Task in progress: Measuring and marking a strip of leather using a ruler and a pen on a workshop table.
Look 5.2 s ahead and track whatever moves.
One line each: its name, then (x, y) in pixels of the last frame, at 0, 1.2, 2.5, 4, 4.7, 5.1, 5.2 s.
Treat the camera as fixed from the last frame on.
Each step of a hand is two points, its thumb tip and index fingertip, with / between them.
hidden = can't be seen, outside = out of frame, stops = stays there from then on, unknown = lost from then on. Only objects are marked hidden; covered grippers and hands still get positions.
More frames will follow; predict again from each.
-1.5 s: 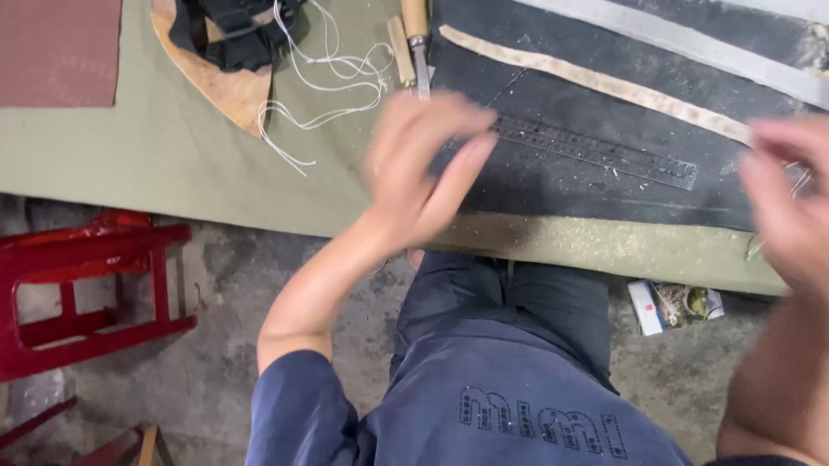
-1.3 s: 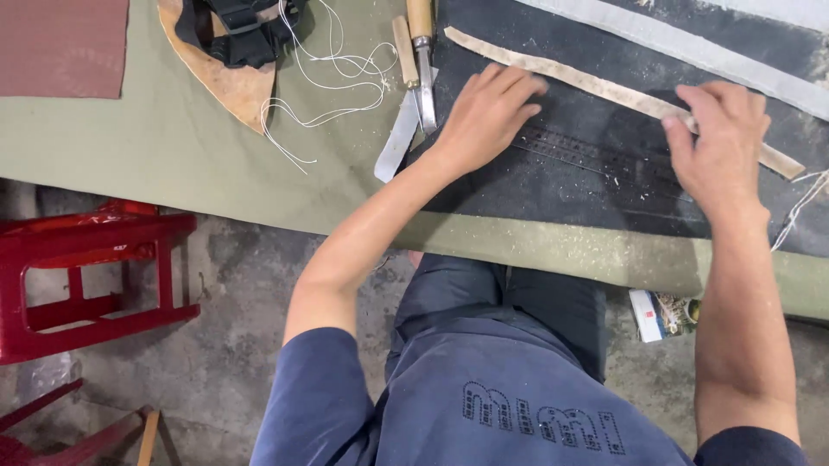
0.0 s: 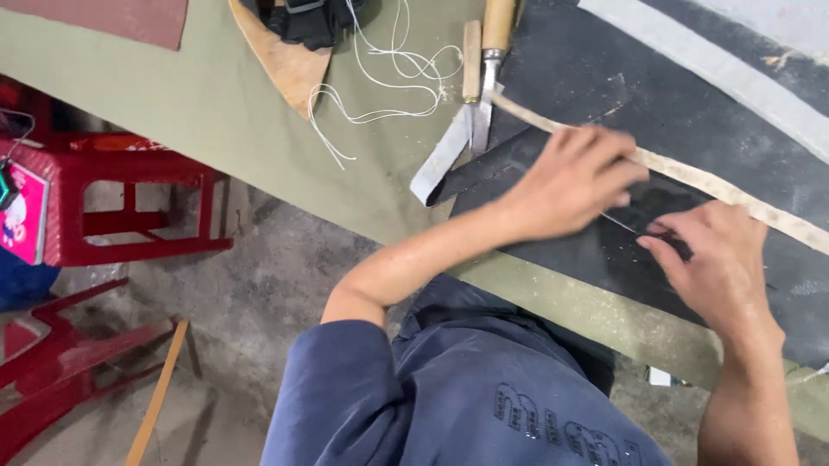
clear plastic ruler: (609, 211) (601, 56) (410, 93) (399, 96) stops
narrow tan leather strip: (674, 170) (674, 170) outside outside hidden hidden hidden
light grey leather strip: (725, 73) (725, 73) (725, 73) (752, 291) (633, 285) (628, 265) (627, 267)
blue and white ballpoint pen: hidden hidden hidden hidden (763, 435) (637, 313) (635, 315)
left hand: (630, 194)/(645, 174) (567, 106)/(563, 106) (498, 43)/outside (581, 136)/(584, 135) (609, 229)/(646, 215) (594, 246)/(621, 194) (581, 193)/(589, 148)
right hand: (644, 241)/(655, 228) outside outside outside (737, 420)/(750, 422) (625, 313)/(640, 281) (624, 315)/(640, 283)

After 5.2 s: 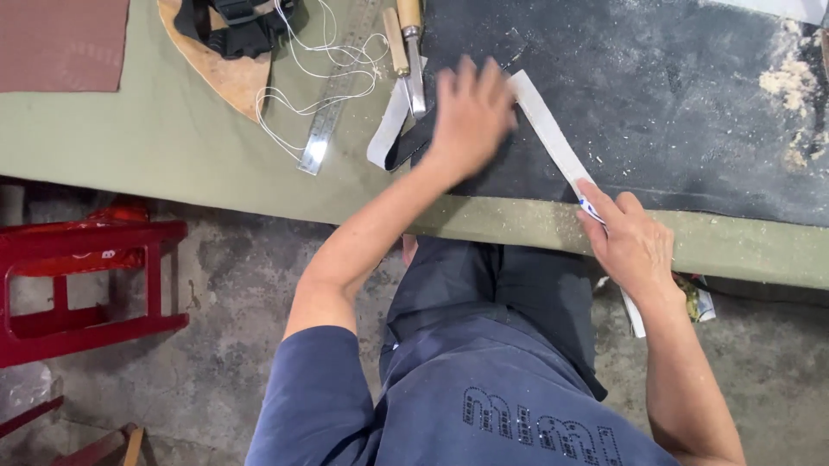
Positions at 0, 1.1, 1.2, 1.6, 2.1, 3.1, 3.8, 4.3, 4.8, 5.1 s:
clear plastic ruler: (337, 78) (337, 78) (337, 78) (337, 78) (345, 44) (430, 99) (455, 213) (435, 102) (439, 84) (437, 81)
blue and white ballpoint pen: (592, 212) (599, 162) (603, 165) hidden hidden (546, 189) (590, 181) (699, 130) (644, 57) (595, 63)
left hand: (514, 120)/(509, 81) (537, 101)/(533, 62) (436, 64)/(444, 51) (381, 95)/(380, 81) (333, 101)/(318, 72) (456, 136)/(445, 109) (518, 185)/(522, 168) (503, 73)/(509, 59) (500, 61)/(507, 45) (495, 53)/(499, 38)
right hand: (583, 216)/(586, 183) (576, 169)/(589, 178) (585, 167)/(593, 177) unknown

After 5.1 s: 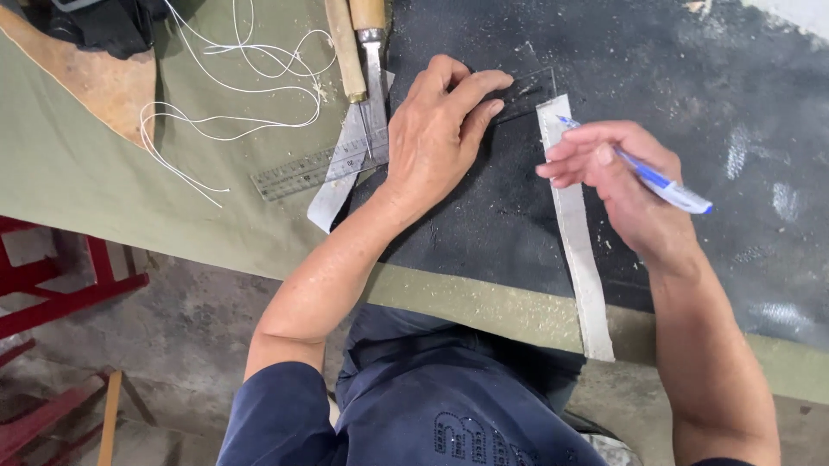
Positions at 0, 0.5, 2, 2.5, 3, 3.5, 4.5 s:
clear plastic ruler: (404, 140) (405, 142) (411, 143) (412, 142) (411, 142) (413, 142) (473, 131)
blue and white ballpoint pen: (637, 167) (693, 119) (688, 138) (684, 136) (683, 135) (676, 132) (591, 233)
left hand: (494, 100)/(503, 79) (490, 98)/(495, 75) (511, 107)/(513, 87) (510, 102)/(512, 82) (511, 99)/(511, 79) (508, 95)/(511, 78) unknown
right hand: (600, 150)/(571, 138) (639, 101)/(620, 88) (637, 108)/(627, 101) (634, 108)/(627, 105) (633, 109)/(627, 105) (633, 109)/(629, 104) (539, 209)/(551, 179)

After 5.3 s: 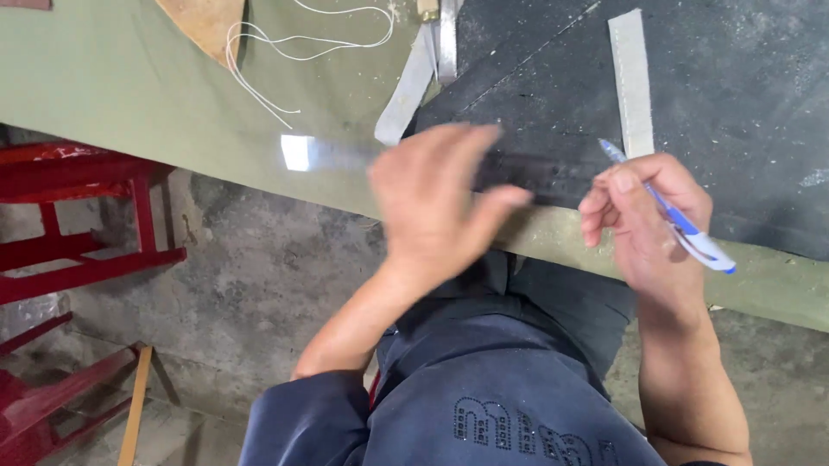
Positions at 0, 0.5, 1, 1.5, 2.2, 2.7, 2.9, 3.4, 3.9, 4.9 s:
clear plastic ruler: (460, 168) (488, 111) (500, 71) (503, 63) (506, 54) (505, 58) (502, 60) (499, 64) stops
light grey leather strip: (637, 140) (640, 146) (637, 163) (640, 154) stops
blue and white ballpoint pen: (667, 207) (681, 220) (683, 241) (759, 186) (799, 56) (782, 62) (762, 67) (743, 70) (738, 69) (733, 72)
left hand: (514, 186)/(480, 137) (590, 80)/(582, 64) (601, 39)/(603, 27) (603, 27)/(604, 20) (605, 18)/(606, 12) stops
right hand: (618, 176)/(605, 185) (626, 202)/(671, 199) (640, 217)/(666, 220) (717, 164)/(727, 157) (768, 34)/(746, 46) (746, 43)/(740, 52) (713, 42)/(727, 48) (689, 39)/(701, 48) (682, 39)/(688, 51) (675, 42)/(686, 53)

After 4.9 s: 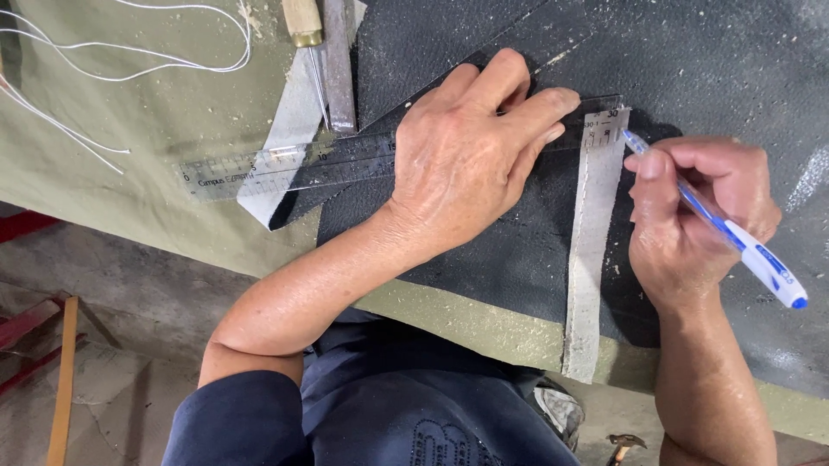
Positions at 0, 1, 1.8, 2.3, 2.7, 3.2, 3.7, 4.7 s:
clear plastic ruler: (402, 151) (402, 155) (411, 158) (417, 201) (417, 200) (419, 197) (416, 198) (412, 200)
blue and white ballpoint pen: (715, 219) (710, 225) (780, 220) (774, 205) (762, 197) (749, 196) (740, 228) (701, 241)
left hand: (558, 111)/(564, 105) (561, 119)/(571, 106) (556, 127)/(565, 108) (557, 181)/(565, 165) (554, 172)/(564, 162) (557, 168)/(562, 156) stops
right hand: (655, 151)/(667, 157) (653, 158)/(648, 166) (715, 154)/(726, 169) (727, 153)/(736, 167) (723, 156)/(736, 168) (714, 155)/(723, 164) (685, 175)/(700, 187) (653, 172)/(657, 194)

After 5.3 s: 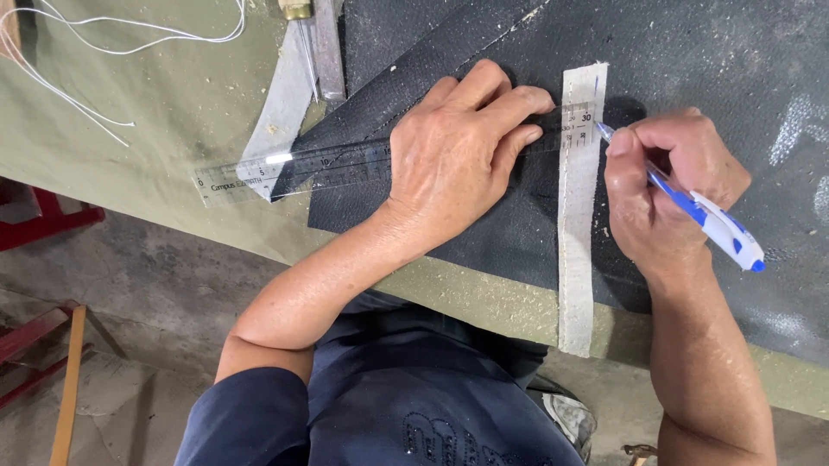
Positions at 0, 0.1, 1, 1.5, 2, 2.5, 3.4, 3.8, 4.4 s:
clear plastic ruler: (396, 155) (397, 155) (403, 156) (396, 156) (398, 158) (399, 157) (334, 270) (306, 286) (364, 184)
light grey leather strip: (576, 210) (576, 210) (576, 210) (576, 210) (576, 210) (576, 210) (572, 235) (546, 230) (546, 221)
blue and white ballpoint pen: (679, 197) (683, 197) (685, 187) (691, 186) (684, 192) (712, 197) (595, 314) (568, 294) (659, 286)
left hand: (543, 116)/(543, 107) (544, 116)/(544, 108) (543, 122)/(548, 106) (541, 117)/(545, 113) (542, 120)/(543, 115) (543, 120)/(546, 113) (436, 239)/(444, 218) (414, 254)/(421, 233) (483, 146)/(489, 133)
right hand: (639, 140)/(635, 150) (640, 138)/(638, 151) (633, 119)/(634, 140) (641, 125)/(638, 140) (647, 125)/(636, 142) (645, 138)/(647, 152) (552, 270)/(590, 286) (548, 257)/(561, 273) (632, 245)/(626, 218)

